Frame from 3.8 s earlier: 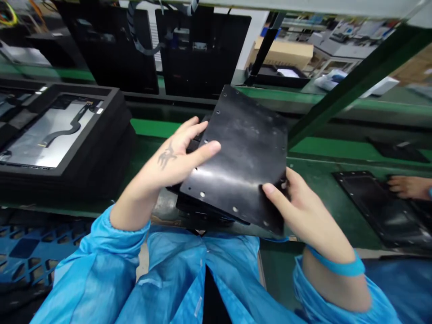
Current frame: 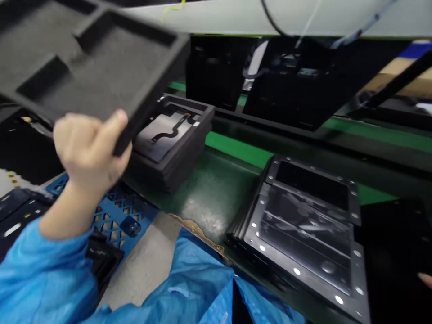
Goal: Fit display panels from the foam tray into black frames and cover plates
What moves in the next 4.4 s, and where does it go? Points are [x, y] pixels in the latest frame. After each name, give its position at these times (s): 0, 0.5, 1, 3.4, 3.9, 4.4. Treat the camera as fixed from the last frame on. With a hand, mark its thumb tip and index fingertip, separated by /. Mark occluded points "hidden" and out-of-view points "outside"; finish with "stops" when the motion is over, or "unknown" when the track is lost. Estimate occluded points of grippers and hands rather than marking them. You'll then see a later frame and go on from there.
black cover plate with white dots: hidden [392, 268] [393, 266] [354, 235] [358, 243] [365, 244]
black foam tray: [78, 67] hidden hidden outside outside hidden

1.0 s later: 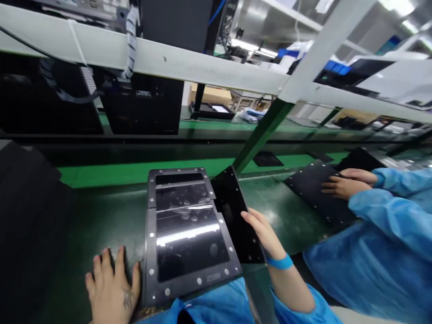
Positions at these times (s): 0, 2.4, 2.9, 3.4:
black cover plate with white dots: [236, 216] [216, 211] [220, 214] [223, 210]
right hand: [235, 209]/[233, 214] [224, 249]/[219, 240] [222, 245]/[219, 235] [220, 237]/[222, 233]

